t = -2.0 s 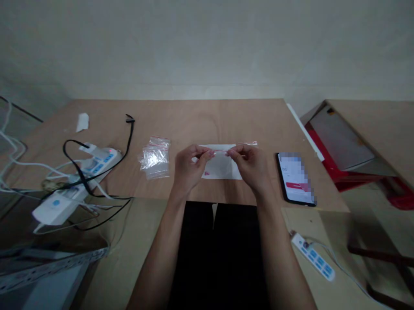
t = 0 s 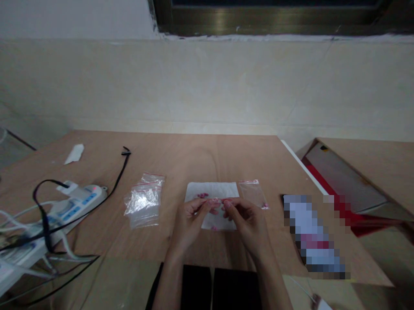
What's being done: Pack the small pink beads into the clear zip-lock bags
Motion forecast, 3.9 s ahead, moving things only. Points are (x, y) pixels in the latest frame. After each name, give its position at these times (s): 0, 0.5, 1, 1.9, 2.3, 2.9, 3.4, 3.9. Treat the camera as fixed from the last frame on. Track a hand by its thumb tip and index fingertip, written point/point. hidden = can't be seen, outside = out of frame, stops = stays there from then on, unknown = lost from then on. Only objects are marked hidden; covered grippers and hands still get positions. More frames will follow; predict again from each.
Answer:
small clear zip-lock bag: (218, 215) (234, 205) (245, 198) stops
small clear zip-lock bag: hidden hidden (149, 190) (204, 206) (210, 213) (206, 218) (204, 227) (208, 221)
left hand: (214, 200)/(220, 206) (163, 188)/(137, 185) (153, 194)/(134, 187) (195, 198)/(196, 201) (209, 207)/(209, 211) (206, 199)/(213, 205) (200, 197)/(211, 201) (226, 244)/(213, 198)

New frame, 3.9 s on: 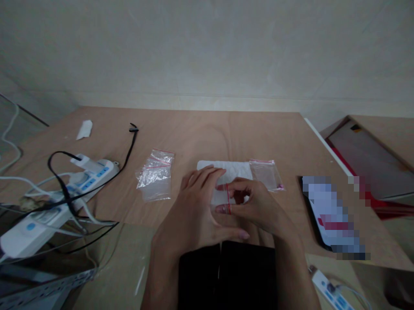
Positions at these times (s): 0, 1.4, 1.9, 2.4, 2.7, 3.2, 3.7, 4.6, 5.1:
small clear zip-lock bag: (221, 198) (201, 182) (192, 181) (203, 181) (208, 183) (217, 186) (218, 191) (231, 194) (264, 168)
left hand: (241, 221)/(228, 175) (213, 183)/(206, 180) (210, 178)/(199, 176) (218, 182)/(207, 179) (226, 194)/(208, 178) (207, 171)/(206, 175) (217, 176)/(215, 181) (233, 182)/(233, 183) (175, 174)/(149, 169)
right hand: (213, 210)/(215, 195) (208, 175)/(203, 176) (217, 172)/(213, 170) (212, 172)/(209, 172) (205, 193)/(207, 194) (226, 179)/(226, 174) (220, 179)/(218, 180) (237, 182)/(235, 183) (269, 157)/(293, 147)

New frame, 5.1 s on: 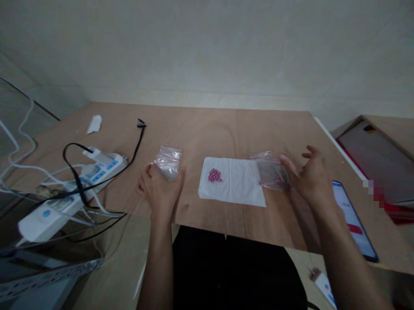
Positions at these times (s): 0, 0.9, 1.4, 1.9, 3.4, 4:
small clear zip-lock bag: (168, 164) (217, 175) (206, 176) (198, 176) (211, 179) (220, 182)
left hand: (182, 169)/(156, 163) (230, 184)/(221, 156) (220, 176)/(211, 163) (212, 174)/(204, 162) (220, 181)/(221, 171) (219, 177)/(213, 168)
right hand: (278, 154)/(303, 145) (227, 171)/(219, 175) (223, 168)/(221, 165) (221, 175)/(216, 174) (214, 174)/(205, 176) (228, 173)/(225, 176)

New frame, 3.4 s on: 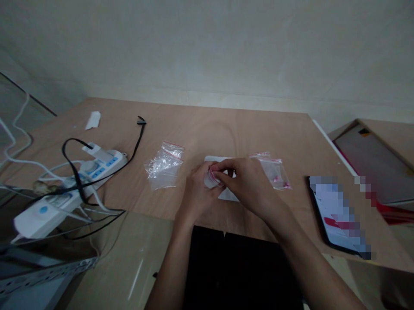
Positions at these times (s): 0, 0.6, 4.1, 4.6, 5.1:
small clear zip-lock bag: (212, 177) (221, 180) (273, 167) stops
small clear zip-lock bag: hidden hidden (207, 168) (239, 172) (241, 173)
right hand: (215, 172)/(207, 174) (229, 171)/(227, 174) (207, 151)/(205, 147) (235, 159)/(242, 169) (254, 165)/(241, 179)

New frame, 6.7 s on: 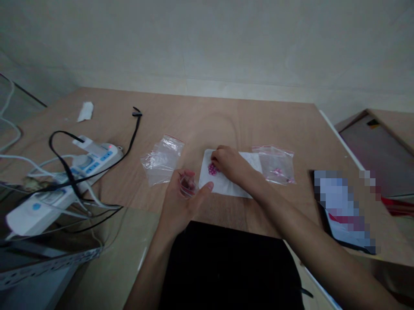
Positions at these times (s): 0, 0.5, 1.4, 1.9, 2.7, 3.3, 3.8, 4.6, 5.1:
small clear zip-lock bag: (188, 188) (202, 180) (225, 180) (250, 190) (251, 190) (250, 191) (252, 193) (278, 165) (282, 164)
small clear zip-lock bag: hidden hidden hidden hidden hidden hidden hidden (172, 148) (180, 147)
left hand: (212, 181)/(194, 177) (212, 179)/(200, 167) (261, 186)/(226, 162) (241, 174)/(236, 182) (242, 176)/(243, 186) (251, 184)/(251, 182) (244, 179)/(242, 182) (187, 150)/(157, 136) (192, 149)/(180, 131)
right hand: (216, 158)/(212, 164) (219, 160)/(214, 160) (227, 185)/(224, 183) (256, 178)/(251, 171) (252, 182)/(250, 185) (252, 182)/(248, 182) (254, 179)/(255, 186) (287, 145)/(282, 157) (283, 146)/(280, 139)

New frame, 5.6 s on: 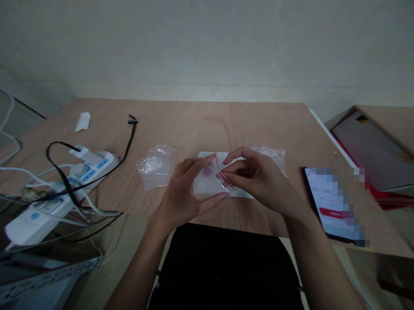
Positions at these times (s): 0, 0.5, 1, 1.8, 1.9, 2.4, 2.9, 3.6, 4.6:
small clear zip-lock bag: (211, 179) (212, 187) (191, 189) (185, 190) (187, 189) (211, 190) (212, 191) (228, 195) (228, 195)
left hand: (225, 193)/(217, 160) (223, 195)/(221, 166) (208, 190)/(196, 179) (204, 190)/(190, 173) (209, 192)/(190, 172) (229, 192)/(214, 177) (232, 199)/(209, 176) (216, 181)/(214, 188) (225, 190)/(225, 189)
right hand: (220, 175)/(224, 166) (209, 192)/(206, 190) (219, 170)/(213, 161) (216, 166)/(212, 169) (216, 167)/(212, 169) (210, 191)/(204, 193) (219, 192)/(217, 195) (238, 184)/(238, 188) (234, 188)/(233, 191)

